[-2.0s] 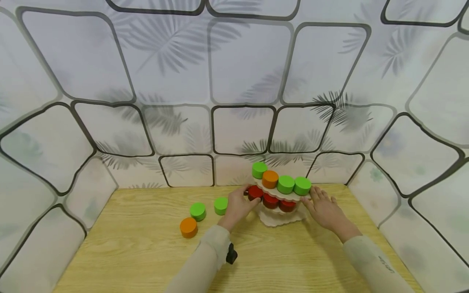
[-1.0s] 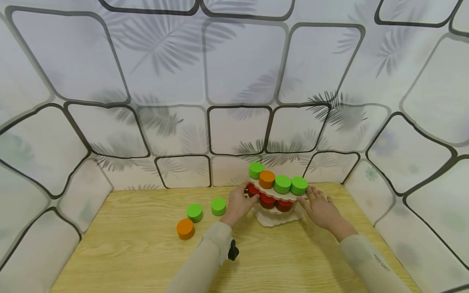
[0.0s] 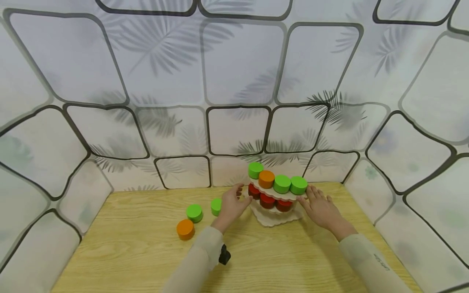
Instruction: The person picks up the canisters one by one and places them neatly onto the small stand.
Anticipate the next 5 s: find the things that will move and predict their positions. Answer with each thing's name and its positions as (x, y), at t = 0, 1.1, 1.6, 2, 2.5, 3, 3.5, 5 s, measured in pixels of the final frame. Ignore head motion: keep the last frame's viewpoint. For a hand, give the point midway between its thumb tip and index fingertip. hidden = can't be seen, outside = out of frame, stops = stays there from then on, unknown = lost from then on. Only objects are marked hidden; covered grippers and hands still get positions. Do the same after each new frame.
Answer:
orange-lidded canister: (185, 230) (185, 230) (185, 230) (185, 230) (184, 230) (184, 230) (184, 230) (231, 228)
left hand: (248, 190) (200, 209) (187, 216) (185, 220) (186, 224) (186, 226) (184, 226) (233, 225)

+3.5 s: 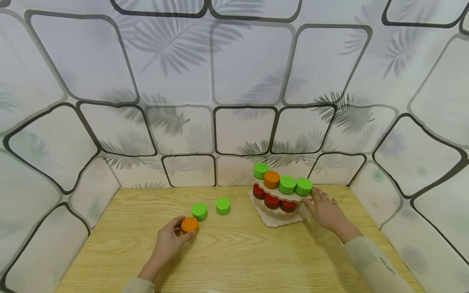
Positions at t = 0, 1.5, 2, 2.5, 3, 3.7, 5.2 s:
orange-lidded canister: (190, 226) (237, 226) (249, 226) (265, 227) (270, 223) (273, 220) (279, 219)
left hand: (190, 223) (238, 224) (251, 225) (267, 225) (274, 222) (275, 219) (277, 217)

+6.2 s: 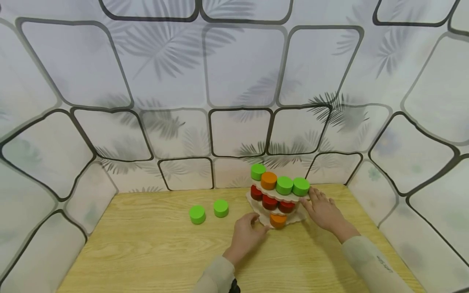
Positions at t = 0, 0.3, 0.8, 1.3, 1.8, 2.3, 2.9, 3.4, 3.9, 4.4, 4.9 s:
green-lidded canister: (197, 215) (197, 215) (197, 215) (197, 215) (197, 215) (197, 214) (197, 213) (198, 214) (206, 215) (222, 218) (235, 220)
left hand: (263, 220) (250, 220) (221, 217) (201, 215) (197, 213) (197, 210) (198, 212) (199, 212) (208, 213) (223, 217) (236, 218)

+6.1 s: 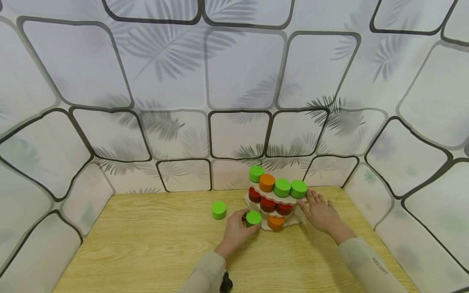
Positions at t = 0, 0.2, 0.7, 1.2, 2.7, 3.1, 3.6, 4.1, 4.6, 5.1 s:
green-lidded canister: (253, 219) (255, 218) (258, 217) (260, 217) stops
left hand: (255, 218) (256, 217) (260, 215) (260, 217) (263, 216) (255, 215) (238, 212) (224, 213) (218, 211) (218, 210)

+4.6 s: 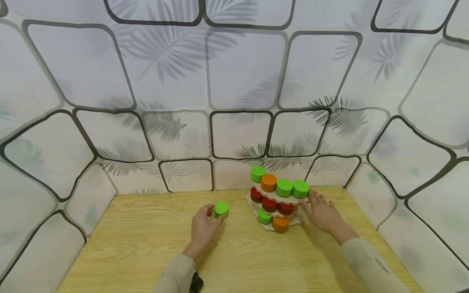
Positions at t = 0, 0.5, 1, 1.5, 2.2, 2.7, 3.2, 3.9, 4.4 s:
green-lidded canister: (221, 210) (221, 209) (222, 209) (222, 209) (237, 207) (244, 207) (250, 207) (252, 205) hidden
left hand: (220, 211) (220, 210) (221, 209) (222, 208) (237, 206) (245, 207) (251, 207) (253, 204) unknown

